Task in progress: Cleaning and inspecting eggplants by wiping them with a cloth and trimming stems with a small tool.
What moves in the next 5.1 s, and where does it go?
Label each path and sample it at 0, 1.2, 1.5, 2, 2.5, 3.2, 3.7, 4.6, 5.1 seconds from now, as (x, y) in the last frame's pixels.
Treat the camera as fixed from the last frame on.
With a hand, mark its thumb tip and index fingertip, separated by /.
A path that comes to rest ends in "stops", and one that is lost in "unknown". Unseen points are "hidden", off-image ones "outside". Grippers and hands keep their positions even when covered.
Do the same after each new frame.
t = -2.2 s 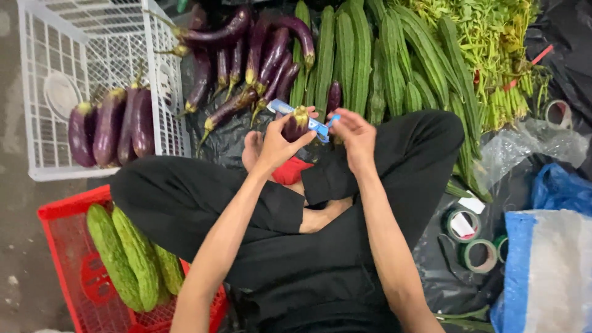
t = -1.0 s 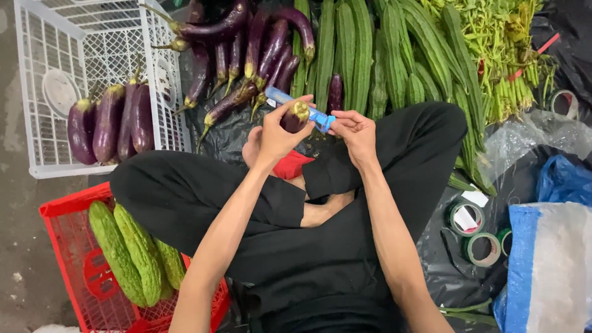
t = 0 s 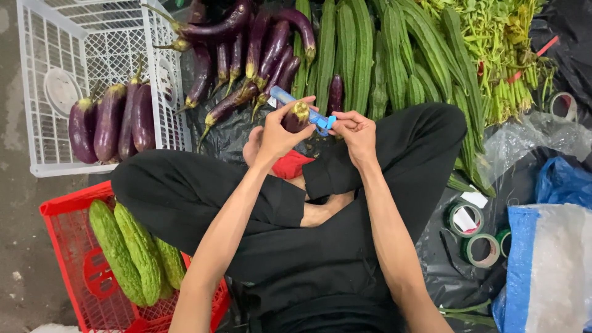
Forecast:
short purple eggplant: (296, 117) (294, 117) (295, 117) (295, 118) (296, 118) (291, 115) (302, 122) (288, 108) (301, 114)
blue utility knife: (305, 110) (305, 108) (305, 108) (306, 110) (306, 111) (302, 111) (306, 120) (341, 106) (331, 118)
left hand: (315, 127)/(314, 98) (314, 125)/(312, 99) (314, 126)/(313, 98) (314, 126)/(315, 99) (313, 127)/(314, 98) (311, 125)/(307, 98) (317, 140)/(312, 121) (298, 106)/(286, 93) (305, 120)/(306, 98)
right hand: (332, 123)/(335, 113) (332, 121)/(333, 113) (336, 121)/(342, 104) (328, 127)/(331, 116) (328, 128)/(331, 117) (313, 138)/(322, 118) (320, 137)/(319, 123) (339, 117)/(348, 117) (325, 121)/(326, 106)

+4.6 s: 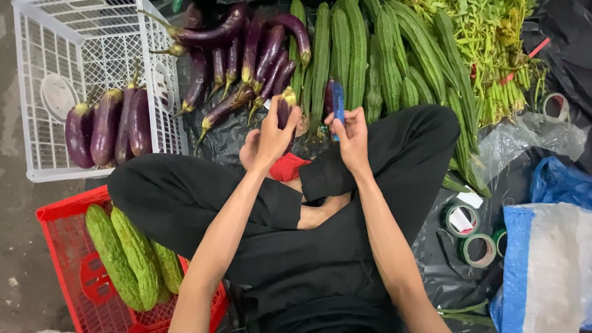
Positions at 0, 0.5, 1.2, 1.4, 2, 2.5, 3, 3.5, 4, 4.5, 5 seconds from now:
short purple eggplant: (286, 111) (298, 117) (299, 124) stops
blue utility knife: (338, 109) (328, 121) (326, 125) (326, 126) (327, 126) (325, 128) (326, 128) stops
left hand: (295, 109)/(283, 97) (302, 123)/(303, 101) (316, 127)/(303, 115) (318, 127)/(303, 118) (317, 127)/(302, 121) (317, 129)/(305, 117) (315, 130)/(306, 115) (318, 130)/(306, 119) (318, 127)/(300, 128) (322, 129)/(302, 119) (320, 129)/(303, 122)
right hand: (336, 119)/(345, 119) (322, 124)/(323, 109) (317, 128)/(322, 113) (318, 127)/(321, 115) (318, 125)/(323, 115) (314, 131)/(321, 120) (316, 130)/(322, 120) (317, 130)/(325, 121) (319, 128)/(326, 118) (313, 131)/(318, 119) (317, 128)/(320, 116)

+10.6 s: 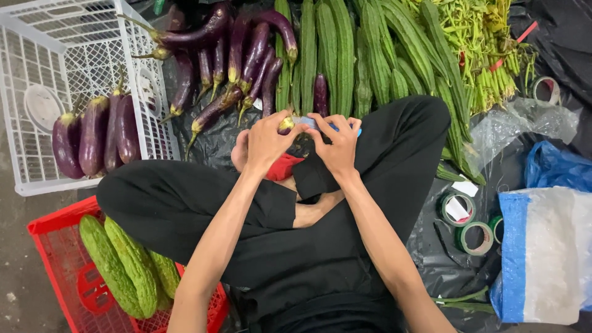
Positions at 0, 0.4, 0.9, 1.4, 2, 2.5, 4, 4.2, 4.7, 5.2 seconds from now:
short purple eggplant: (286, 127) (290, 128) (294, 135) (275, 129) (278, 147) (277, 126) (295, 141) (300, 136) (295, 139) (294, 129)
blue utility knife: (326, 125) (329, 122) (339, 129) (350, 103) (353, 77) (352, 105) stops
red cloth: (283, 167) (283, 167) (283, 167) (283, 167) (283, 167) (279, 169) (297, 121) (305, 114) (306, 117) (334, 109)
left hand: (307, 125)/(287, 125) (318, 142)/(292, 127) (318, 155)/(297, 130) (290, 113)/(289, 121) (286, 137)/(276, 118) (265, 102)/(284, 110) (305, 148)/(296, 140) (307, 150)/(297, 131) (304, 149)/(290, 133) (307, 139)/(292, 126)
right hand: (306, 126)/(311, 113) (308, 127)/(318, 107) (318, 118)/(319, 116) (346, 105)/(352, 84) (338, 106)/(332, 92) (288, 162)/(296, 151) (299, 118)/(302, 114) (311, 107)/(310, 109) (303, 113)/(304, 110) (378, 101)/(367, 81)

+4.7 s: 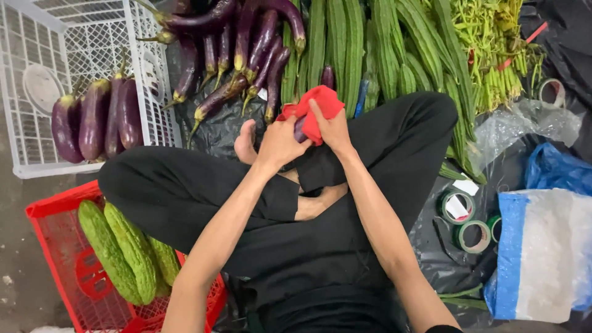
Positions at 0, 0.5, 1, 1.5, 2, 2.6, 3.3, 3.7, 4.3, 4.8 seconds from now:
short purple eggplant: (301, 130) (301, 120) (293, 110) (285, 102) (281, 91) (283, 100) (313, 125) (297, 123) (314, 137) (322, 159)
red cloth: (315, 108) (345, 100) (313, 134) (281, 134) (347, 89) (336, 108) (312, 107) (314, 102) (325, 112) (343, 122)
left hand: (310, 141)/(296, 125) (315, 131)/(298, 117) (285, 108)/(292, 102) (288, 106)/(272, 93) (293, 99)/(274, 81) (301, 104)/(293, 100) (323, 143)/(308, 148) (310, 134)/(298, 118) (327, 152)/(312, 131) (330, 173)/(326, 166)
right hand: (310, 104)/(311, 101) (387, 94)/(377, 74) (325, 102)/(322, 87) (288, 165)/(297, 94) (349, 98)/(368, 85) (345, 108)/(353, 113) (339, 112)/(322, 105) (312, 135)/(302, 116) (323, 116)/(329, 102) (324, 129)/(338, 106)

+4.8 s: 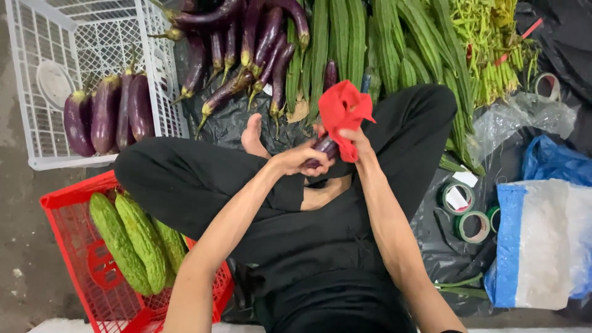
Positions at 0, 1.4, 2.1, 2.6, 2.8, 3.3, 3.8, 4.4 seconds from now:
short purple eggplant: (324, 150) (303, 121) (307, 125) (323, 127) (317, 124) (317, 115) (322, 137) (320, 121)
red cloth: (345, 113) (312, 87) (328, 95) (343, 98) (337, 100) (338, 105) (345, 113) (344, 110)
left hand: (331, 163)/(328, 156) (318, 130)/(303, 121) (315, 135)/(303, 114) (327, 147)/(317, 130) (328, 152)/(316, 154) (323, 147)/(316, 146) (325, 153)/(322, 153) (328, 142)/(317, 146)
right hand: (327, 121)/(341, 99) (306, 127)/(308, 90) (322, 117)/(334, 89) (333, 108)/(334, 94) (335, 117)/(327, 113) (323, 122)/(330, 107) (354, 109)/(323, 112) (342, 99)/(327, 119)

